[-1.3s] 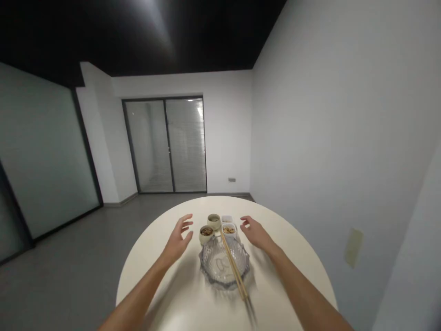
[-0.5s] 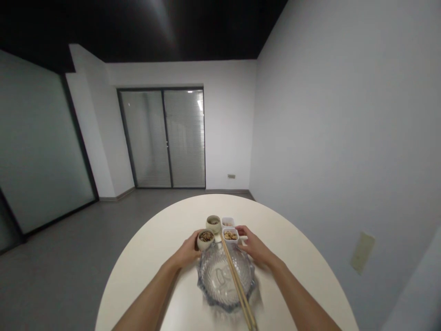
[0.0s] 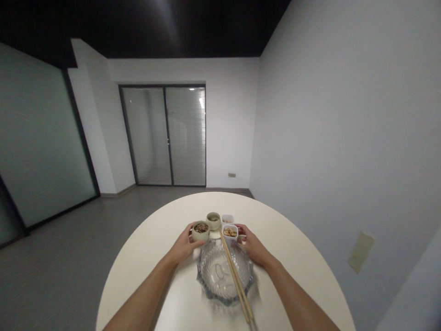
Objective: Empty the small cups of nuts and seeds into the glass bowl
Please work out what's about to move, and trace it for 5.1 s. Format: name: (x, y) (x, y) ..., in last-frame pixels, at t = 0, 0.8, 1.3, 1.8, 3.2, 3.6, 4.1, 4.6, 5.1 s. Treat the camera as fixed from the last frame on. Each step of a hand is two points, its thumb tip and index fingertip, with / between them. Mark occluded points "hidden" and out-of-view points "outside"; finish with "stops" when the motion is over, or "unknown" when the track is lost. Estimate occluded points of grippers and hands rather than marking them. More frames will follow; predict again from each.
beige ceramic cup: (201, 232) (205, 242) (207, 245) (213, 247) (213, 238) (204, 232) (210, 236) (196, 222) (193, 227)
white square plastic cup: (230, 234) (242, 236) (245, 239) (245, 241) (245, 240) (246, 236) stops
left hand: (206, 242)/(202, 224) (207, 258)/(210, 227) (207, 260)/(215, 230) (207, 263)/(220, 234) (217, 245)/(215, 221) (197, 223)/(205, 221) (210, 237)/(211, 223) (189, 220)/(199, 216) (198, 230)/(186, 217)
right hand: (232, 243)/(232, 228) (246, 249)/(243, 229) (247, 251)/(243, 229) (249, 253)/(242, 231) (256, 250)/(237, 242) (256, 246)/(246, 226) (249, 244)/(252, 229) (245, 242)/(250, 225) (228, 228)/(229, 207)

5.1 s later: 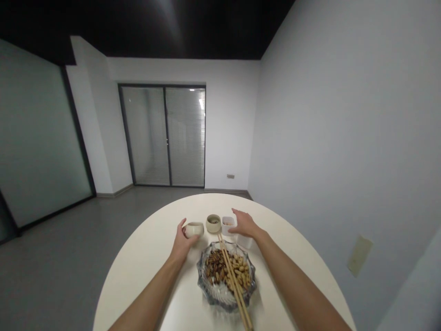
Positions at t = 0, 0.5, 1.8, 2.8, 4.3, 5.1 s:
beige ceramic cup: (194, 230) (201, 233) (204, 233) (204, 233) (203, 234) (200, 235)
white square plastic cup: (229, 224) (238, 220) (209, 251) (213, 260) (230, 226) hidden
left hand: (200, 233)/(187, 219) (207, 239)/(199, 224) (205, 260)/(211, 238) (208, 264)/(214, 239) (203, 240)/(197, 223) (202, 240)/(194, 222)
right hand: (230, 231)/(231, 210) (238, 228)/(236, 207) (245, 272)/(227, 276) (243, 273)/(228, 276) (231, 233)/(234, 217) (211, 232)/(214, 218)

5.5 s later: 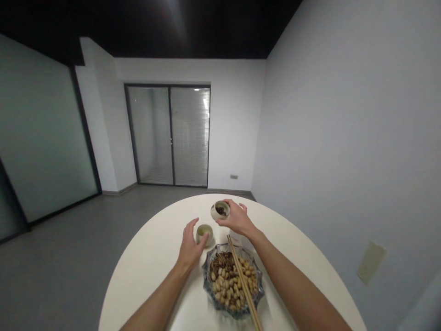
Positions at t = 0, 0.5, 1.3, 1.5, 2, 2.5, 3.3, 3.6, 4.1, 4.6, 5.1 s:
beige ceramic cup: (220, 211) (223, 248) (226, 267) (228, 272) (241, 287) (248, 292) (241, 262) (233, 253) (240, 260) (241, 257) (245, 265)
pair of wooden chopsticks: (243, 279) (243, 279) (246, 286) (246, 286) (254, 295) (261, 286) (282, 263) (304, 260) (291, 270) (297, 277) (305, 281)
left hand: (207, 234)/(199, 220) (213, 250)/(220, 231) (219, 288)/(227, 249) (222, 294)/(230, 252) (234, 315)/(241, 262) (239, 319)/(248, 266) (232, 270)/(233, 241) (220, 249)/(229, 238) (225, 265)/(232, 235) (227, 264)/(231, 234) (234, 287)/(240, 243)
right hand: (217, 222)/(221, 204) (222, 270)/(223, 226) (270, 293)/(248, 297) (269, 312)/(246, 305) (261, 320)/(253, 315) (265, 300)/(261, 301) (289, 271)/(286, 270) (324, 267)/(327, 267) (308, 275)/(310, 276) (307, 281)/(310, 281) (315, 284)/(318, 284)

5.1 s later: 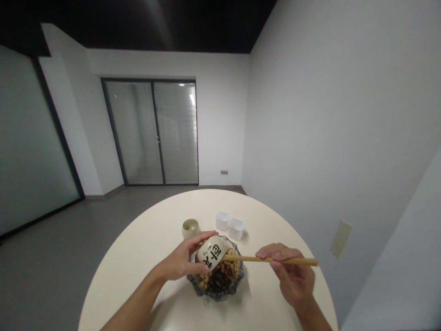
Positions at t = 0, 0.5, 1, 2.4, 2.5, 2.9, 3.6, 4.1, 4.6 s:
beige ceramic cup: (212, 252) (209, 245) (210, 248) (206, 247) (207, 247) (205, 245) (209, 249) (203, 241) (192, 207)
pair of wooden chopsticks: (269, 260) (269, 267) (267, 267) (273, 264) (273, 264) (272, 262) (268, 263) (273, 260) (233, 268)
left hand: (208, 273)/(216, 234) (202, 250)/(210, 226) (205, 266)/(213, 229) (201, 263)/(210, 228) (202, 264)/(211, 228) (198, 261)/(207, 226) (201, 268)/(211, 231) (200, 255)/(202, 220) (200, 209)/(192, 200)
right hand: (273, 261)/(273, 260) (272, 270)/(274, 269) (270, 268)/(271, 267) (278, 262)/(279, 263) (277, 263)/(278, 264) (278, 263)/(279, 264) (271, 262)/(273, 261) (283, 258)/(286, 259) (238, 282)/(226, 277)

